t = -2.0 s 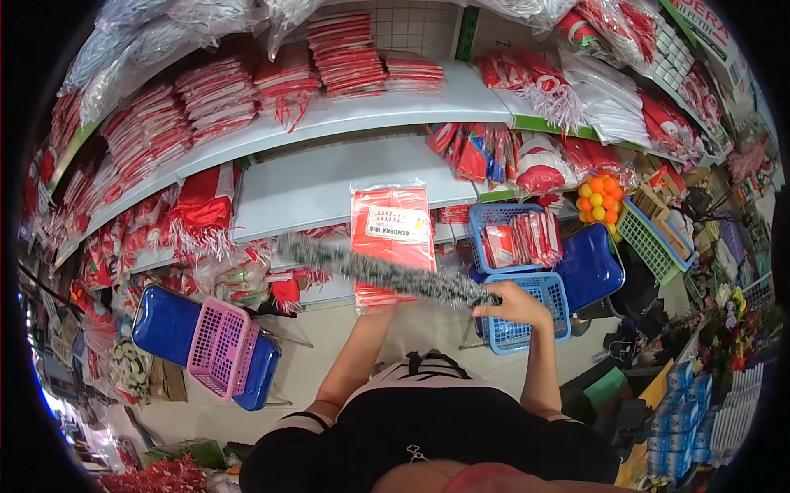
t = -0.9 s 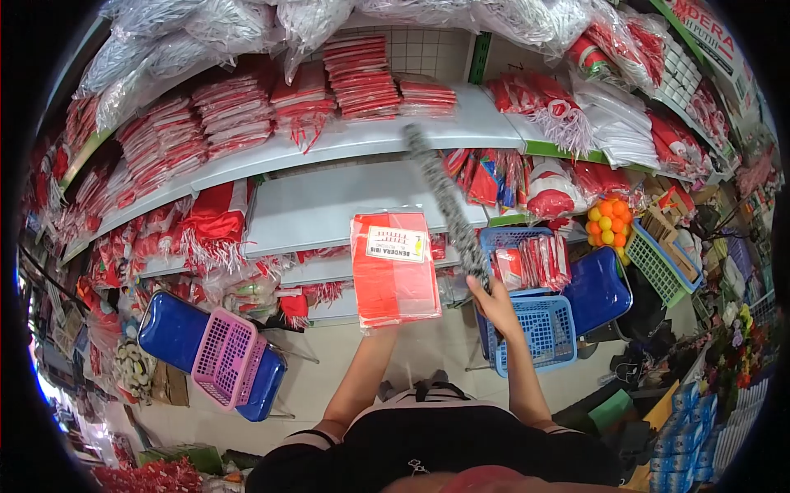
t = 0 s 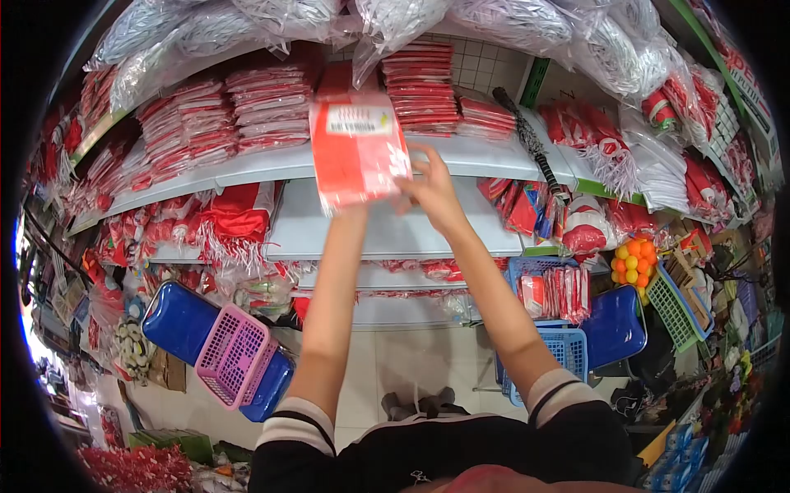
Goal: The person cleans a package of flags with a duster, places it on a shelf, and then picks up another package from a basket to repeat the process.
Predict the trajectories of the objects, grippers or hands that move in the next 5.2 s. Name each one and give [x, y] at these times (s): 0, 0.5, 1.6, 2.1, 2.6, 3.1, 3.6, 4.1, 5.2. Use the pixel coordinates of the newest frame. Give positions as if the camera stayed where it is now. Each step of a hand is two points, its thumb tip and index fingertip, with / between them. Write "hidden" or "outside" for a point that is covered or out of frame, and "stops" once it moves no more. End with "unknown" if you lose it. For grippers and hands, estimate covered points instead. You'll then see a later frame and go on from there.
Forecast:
grey fluffy duster: [532, 139] [532, 139] [532, 139] [557, 152] [582, 313] [571, 342] [585, 323] [558, 285] [527, 244]
orange-red flag pack with printed label: [359, 150] [346, 96] stops
orange-red flag pack with printed label: [531, 296] [531, 296] [531, 296] [531, 296] [531, 296] [533, 294] [550, 322] [507, 325] [461, 338]
left hand: [326, 142]/[353, 129] [315, 111]/[334, 110] [331, 104]/[332, 99] [463, 254]/[467, 255] [534, 310]/[534, 312] [527, 305]/[522, 303] [534, 328]/[534, 320] [489, 320]/[508, 318] [412, 318]/[424, 291]
right hand: [395, 179]/[404, 149] [367, 96]/[385, 91] [394, 124]/[401, 105] [555, 166]/[566, 168] [564, 336]/[562, 342] [551, 364]/[549, 369] [564, 343]/[560, 347] [520, 353]/[526, 344] [473, 331]/[482, 304]

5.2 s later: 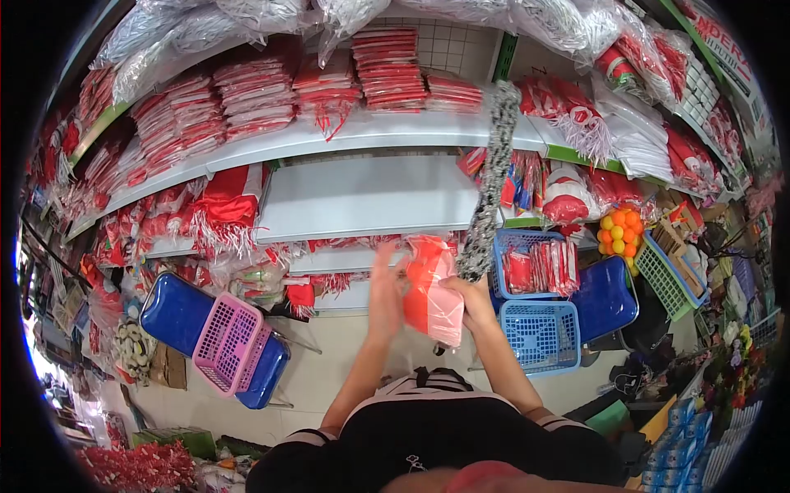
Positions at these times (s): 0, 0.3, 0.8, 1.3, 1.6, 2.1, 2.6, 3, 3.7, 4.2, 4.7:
grey fluffy duster: [490, 197] [470, 210] [418, 289] [492, 158] [510, 110] [510, 119] stops
orange-red flag pack with printed label: [432, 291] [407, 291] [408, 277] [407, 264] [402, 261] [347, 149] [319, 71] stops
plain red flag pack: [517, 271] [517, 271] [517, 271] [517, 271] [517, 271] [517, 271] [517, 271] [517, 271] [519, 271] [517, 273] [496, 299]
left hand: [382, 269]/[393, 246] [391, 290]/[413, 286] [387, 269]/[415, 261] [381, 260]/[410, 251] [375, 258]/[404, 249] [309, 138]/[340, 129] [286, 98]/[311, 92] [402, 207]/[412, 206] [517, 281]/[510, 281] [518, 279]/[519, 279] [481, 289]/[493, 291]
right hand: [443, 283]/[452, 258] [442, 274]/[444, 272] [477, 324]/[483, 314] [517, 223]/[524, 206] [517, 131]/[530, 126] [376, 164]/[378, 148] [342, 79]/[355, 76] [447, 218]/[453, 210] [533, 305]/[534, 303] [537, 310]/[535, 309] [516, 295]/[517, 284]

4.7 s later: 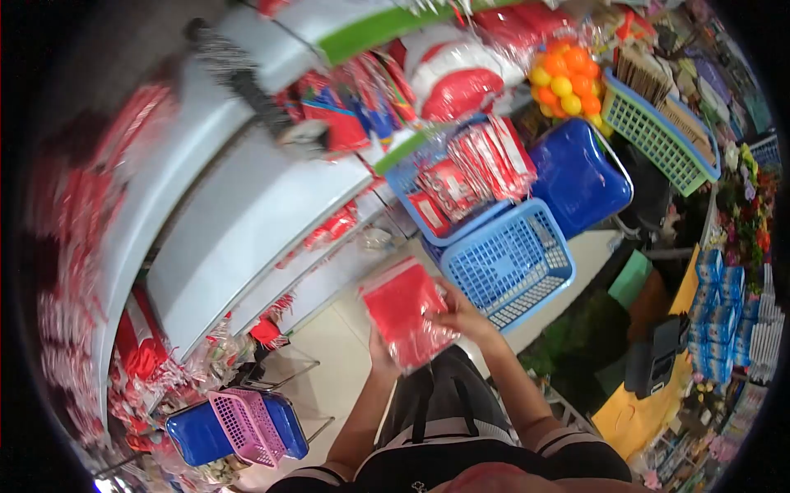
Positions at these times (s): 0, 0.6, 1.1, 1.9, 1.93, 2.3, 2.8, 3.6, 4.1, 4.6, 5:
grey fluffy duster: [241, 80] [214, 46] [267, 415] [190, 378] [195, 376] [182, 386] [264, 454] [218, 37] [169, 74] stops
plain red flag pack: [407, 313] [246, 427] [238, 430] [272, 455] [273, 452] [251, 446] [213, 472] [216, 448] [118, 415] [46, 304] [44, 298]
left hand: [376, 319]/[398, 303] [220, 427]/[229, 396] [215, 436]/[225, 408] [247, 445]/[238, 408] [248, 442]/[238, 407] [231, 444]/[233, 424] [212, 472]/[210, 455] [202, 430]/[202, 418] [127, 400]/[119, 376] [57, 330]/[66, 300] [60, 322]/[61, 296]
right hand: [426, 315]/[425, 284] [227, 57]/[253, 31] [329, 444]/[330, 409] [267, 463]/[270, 446] [269, 461]/[270, 445] [268, 462]/[276, 436] [326, 480]/[354, 456] [254, 59]/[286, 26] [143, 413]/[122, 372] [56, 279]/[51, 257] [61, 289]/[60, 277]

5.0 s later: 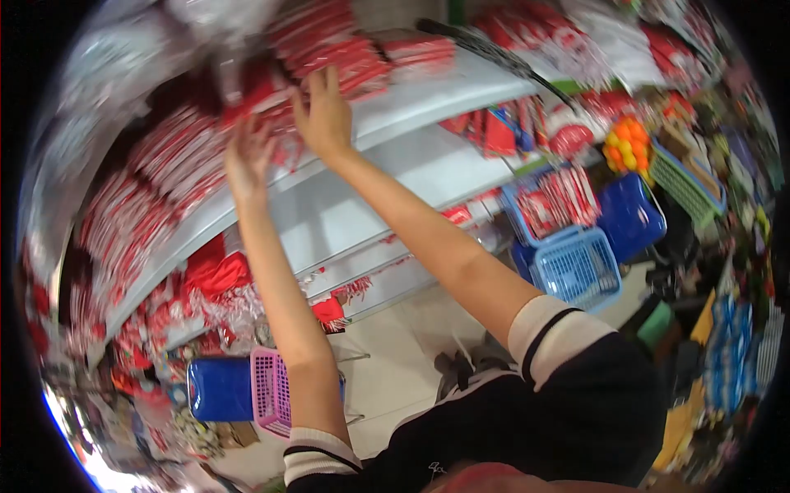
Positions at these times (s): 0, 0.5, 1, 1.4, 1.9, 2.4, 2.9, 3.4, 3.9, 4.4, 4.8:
grey fluffy duster: [494, 53] [494, 53] [494, 53] [494, 53] [494, 53] [494, 53] [525, 38] [470, 255] [462, 222] [499, 159] [462, 163]
red flag pack labelled 60x90: hidden [529, 226] [529, 226] [527, 226] [552, 244] [498, 272] [427, 312] [449, 278] [459, 285] [498, 300] [473, 301]
left hand: [233, 132]/[245, 117] [499, 259]/[503, 258] [532, 212]/[530, 206] [527, 211]/[525, 205] [535, 216]/[543, 216] [476, 268]/[500, 250] [393, 321]/[422, 284] [440, 299]/[429, 263] [433, 302]/[444, 265] [478, 296]/[440, 272] [450, 315]/[470, 281]
right hand: [302, 95]/[314, 85] [545, 253]/[547, 252] [544, 235]/[544, 232] [544, 236]/[545, 232] [567, 240]/[559, 234] [573, 141]/[588, 128] [547, 86]/[555, 91] [558, 276]/[563, 265] [561, 264]/[558, 251] [519, 285]/[526, 281] [513, 284]/[514, 266]

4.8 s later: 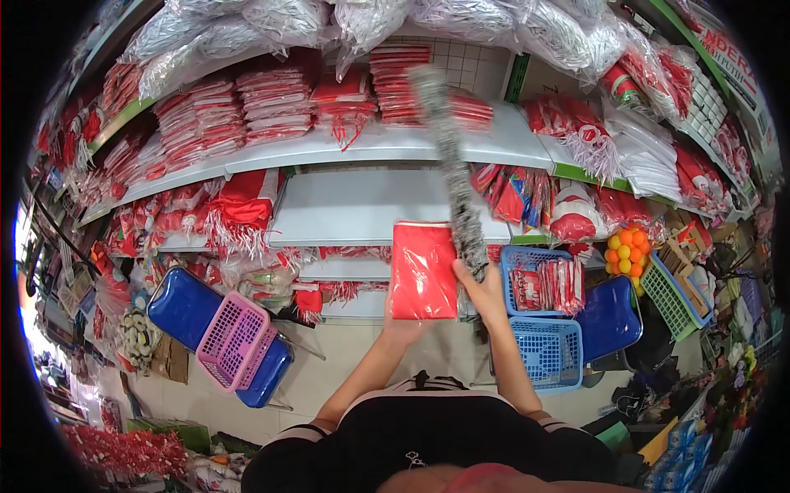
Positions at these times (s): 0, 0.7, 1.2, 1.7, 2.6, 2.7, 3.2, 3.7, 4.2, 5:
grey fluffy duster: [457, 185] [447, 253] [524, 172] [526, 127] [531, 135] stops
red flag pack labelled 60x90: [423, 271] [439, 250] [455, 239] [433, 238] [333, 85] [331, 86] [343, 88] stops
red flag pack printed 17 Agustus: [528, 288] [528, 288] [528, 288] [528, 288] [528, 288] [528, 288] [528, 288] [528, 288] [526, 289] [519, 320]
left hand: [402, 272]/[428, 258] [423, 267]/[434, 242] [433, 256]/[452, 237] [403, 243]/[426, 227] [312, 90]/[316, 92] [315, 88]/[322, 89] [384, 172]/[378, 162] [532, 301]/[531, 299] [522, 299]/[514, 299] [506, 314]/[510, 316]
right hand: [457, 268]/[464, 261] [520, 293]/[519, 288] [571, 225]/[576, 226] [531, 143]/[543, 134] [345, 87]/[349, 85] [345, 87]/[349, 88] [478, 278]/[477, 273] [535, 317]/[537, 313] [535, 334]/[535, 331] [531, 326]/[531, 318]

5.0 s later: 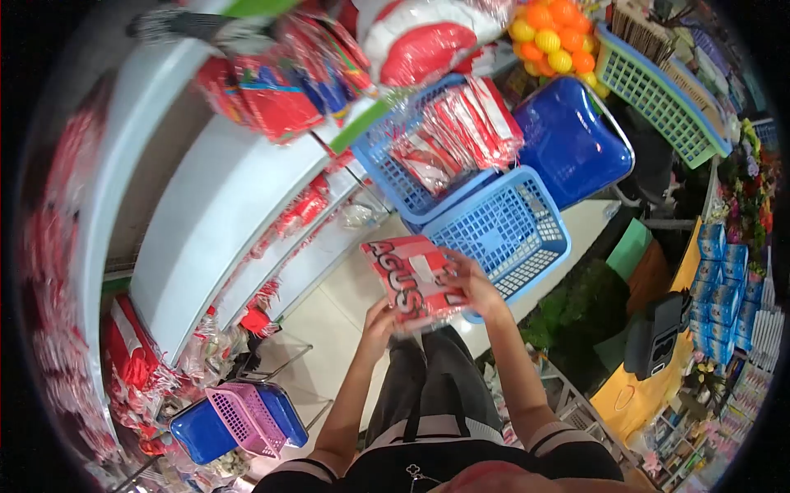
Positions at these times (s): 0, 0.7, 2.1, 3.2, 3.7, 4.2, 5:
grey fluffy duster: [197, 25] [168, 17] [181, 408] [236, 489] outside [187, 482] hidden
red flag pack printed 17 Agustus: [417, 282] hidden [199, 447] [199, 456] [200, 447] [196, 432] [145, 334]
right hand: [443, 280]/[441, 252] [109, 76]/[119, 35] [253, 481]/[236, 454] outside/[274, 479] outside/[302, 479] [287, 489]/[302, 460] [105, 366]/[95, 308]

